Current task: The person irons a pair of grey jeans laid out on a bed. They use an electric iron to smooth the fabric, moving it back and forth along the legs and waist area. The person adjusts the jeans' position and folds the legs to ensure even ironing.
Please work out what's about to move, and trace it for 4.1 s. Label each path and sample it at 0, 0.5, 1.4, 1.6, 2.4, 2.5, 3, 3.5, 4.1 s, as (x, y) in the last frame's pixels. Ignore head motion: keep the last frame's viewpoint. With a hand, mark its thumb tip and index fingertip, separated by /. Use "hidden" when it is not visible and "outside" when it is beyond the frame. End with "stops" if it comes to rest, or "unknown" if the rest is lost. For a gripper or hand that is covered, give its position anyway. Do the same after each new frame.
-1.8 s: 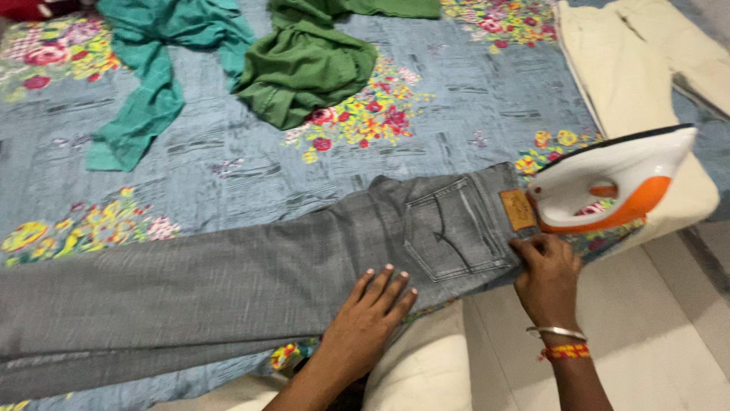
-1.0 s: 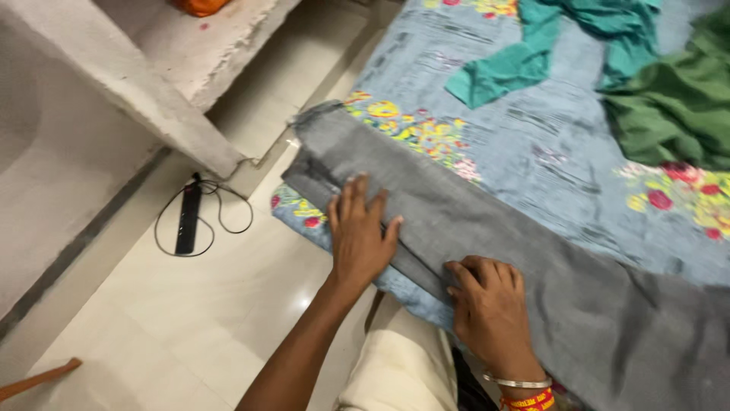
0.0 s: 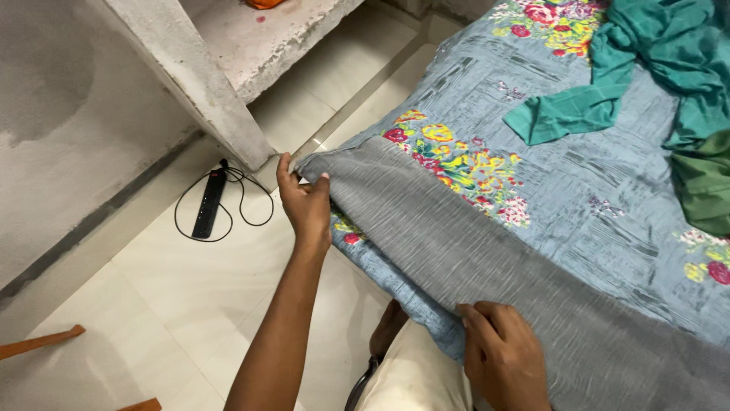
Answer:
grey jeans: (536, 308) (528, 298) (529, 293) (547, 297) (584, 352) (585, 352) (584, 348) (559, 320) (548, 317)
left hand: (327, 179)/(289, 157) (333, 154)/(317, 136) (462, 310)/(470, 278) (481, 334)/(492, 306) (623, 325)/(628, 296) (628, 318)/(617, 300) (639, 305)/(623, 294) outside outside
right hand: (470, 323)/(464, 309) (447, 316)/(451, 303) (469, 324)/(475, 306) (519, 358)/(532, 339) outside outside outside outside outside

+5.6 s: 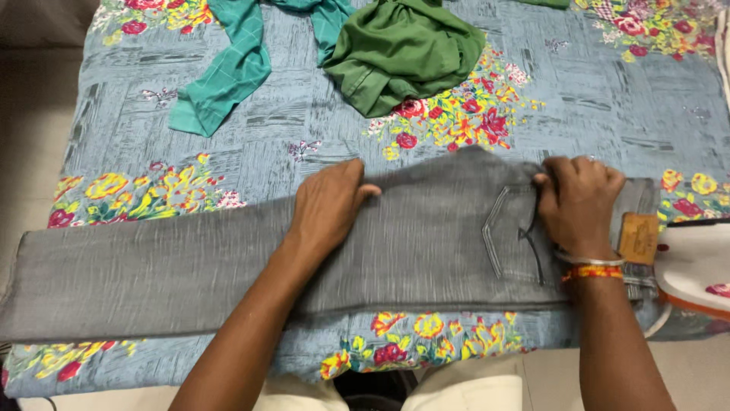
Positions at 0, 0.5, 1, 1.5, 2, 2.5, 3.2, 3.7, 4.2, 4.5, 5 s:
grey jeans: (348, 249) (328, 232) (289, 238) (294, 236) (242, 252) (228, 253) (266, 257) (294, 246) (310, 239) (328, 235) (323, 238)
left hand: (379, 191)/(352, 181) (348, 175)/(329, 172) (178, 199)/(158, 206) (147, 198)/(121, 187) (98, 295)/(84, 281) (57, 293)/(58, 257) (112, 310)/(116, 272) (198, 306)/(203, 286) (310, 304)/(316, 280) (323, 301)/(324, 289) (384, 295)/(388, 276)
right hand: (539, 177)/(548, 172) (472, 194)/(482, 163) (287, 200)/(276, 174) (268, 200)/(260, 185) (189, 309)/(171, 292) (165, 299)/(144, 286) (183, 319)/(162, 309) (294, 300)/(271, 286) (358, 298)/(349, 283) (367, 299)/(356, 290) (439, 298)/(424, 281)

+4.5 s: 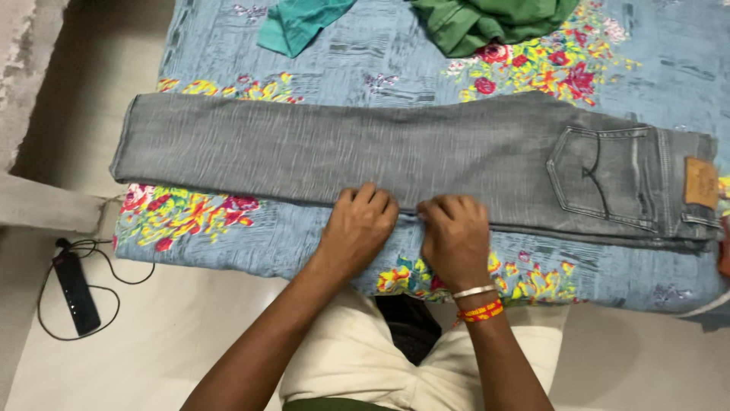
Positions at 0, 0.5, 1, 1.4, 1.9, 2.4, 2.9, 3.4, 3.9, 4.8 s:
grey jeans: (399, 155) (394, 159) (404, 157) (411, 157) (420, 154) (423, 157) (425, 158) (446, 147) (463, 142) (391, 162)
left hand: (387, 217)/(388, 208) (444, 221)/(449, 204) (526, 235)/(548, 209) (559, 231)/(565, 224) (561, 246)/(579, 230) (631, 189)/(645, 177) (654, 137)/(630, 126) (670, 129)/(648, 115) (682, 128)/(652, 123) (554, 144)/(557, 93)
right hand: (429, 220)/(421, 209) (501, 226)/(489, 208) (635, 253)/(634, 209) (674, 235)/(674, 215) (690, 251)/(692, 236) (694, 233)/(726, 236) (687, 233)/(705, 239) (720, 234)/(729, 245) (713, 229)/(719, 239) (568, 140)/(601, 107)

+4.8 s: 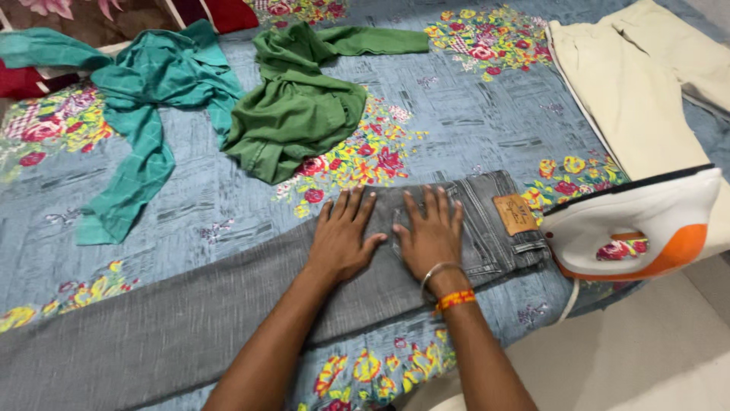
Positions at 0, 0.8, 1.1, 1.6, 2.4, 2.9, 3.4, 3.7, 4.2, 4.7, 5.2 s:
white and orange electric iron: (633, 226) (633, 226) (633, 226) (580, 225) (479, 243) (436, 250) (252, 287) (388, 269) (225, 320) (332, 305) (357, 316)
left hand: (385, 235)/(370, 193) (414, 311)/(409, 259) (466, 307)/(463, 256) (457, 306)/(451, 258) (381, 306)/(385, 269) (355, 301)/(340, 255) (196, 302)/(188, 267) (208, 299)/(193, 269) (83, 327)/(120, 285) (193, 311)/(202, 286) (216, 356)/(203, 317)
right hand: (395, 226)/(407, 193) (484, 262)/(523, 239) (579, 278)/(648, 285) (589, 273)/(642, 256) (496, 241)/(483, 199) (458, 246)/(449, 220) (233, 287)/(263, 263) (390, 261)/(412, 244) (221, 313)/(244, 288) (335, 294)/(342, 270) (357, 313)/(366, 282)

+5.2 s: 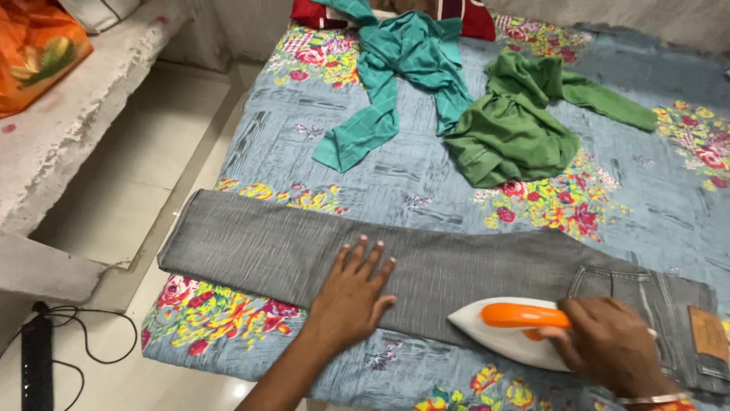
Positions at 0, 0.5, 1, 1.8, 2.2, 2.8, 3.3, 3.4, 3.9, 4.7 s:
white and orange electric iron: (534, 331) (409, 299) (412, 303) (548, 307) (477, 297) (619, 353) (598, 306) (604, 340) (618, 367) (585, 313)
left hand: (392, 297)/(390, 259) (323, 253)/(324, 218) (313, 256)/(313, 224) (363, 266)/(359, 226) (404, 267)/(408, 229) (433, 271)/(439, 232) (532, 277)/(533, 237) (532, 277)/(533, 237) (541, 289)/(540, 242) (535, 286)/(531, 239)
right hand: (536, 329)/(558, 306) (400, 300)/(431, 286) (423, 292)/(428, 246) (558, 276)/(559, 243) (468, 259)/(475, 222) (632, 327)/(646, 285) (604, 275)/(604, 241) (606, 305)/(605, 266) (626, 332)/(624, 289) (592, 281)/(593, 245)

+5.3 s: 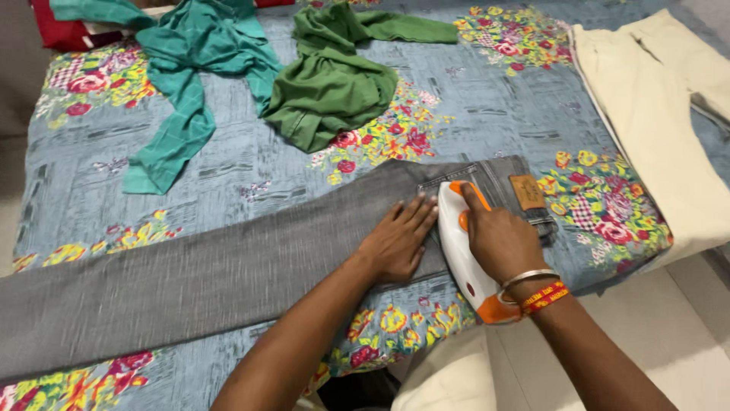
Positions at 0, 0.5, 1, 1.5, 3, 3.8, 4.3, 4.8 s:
white and orange electric iron: (473, 247) (497, 224) (551, 216) (535, 207) (528, 226) (516, 236) (409, 229) (410, 243)
left hand: (422, 250)/(434, 209) (438, 220)/(430, 194) (437, 222)/(432, 186) (502, 248)/(492, 202) (479, 228)/(471, 187) (438, 214)/(444, 203) (318, 272)/(319, 238) (298, 265)/(304, 234)
right hand: (474, 220)/(469, 186) (495, 193)/(494, 163) (552, 185)/(547, 159) (538, 177)/(538, 151) (521, 198)/(519, 168) (515, 235)/(519, 178) (401, 223)/(397, 202) (396, 244)/(413, 221)

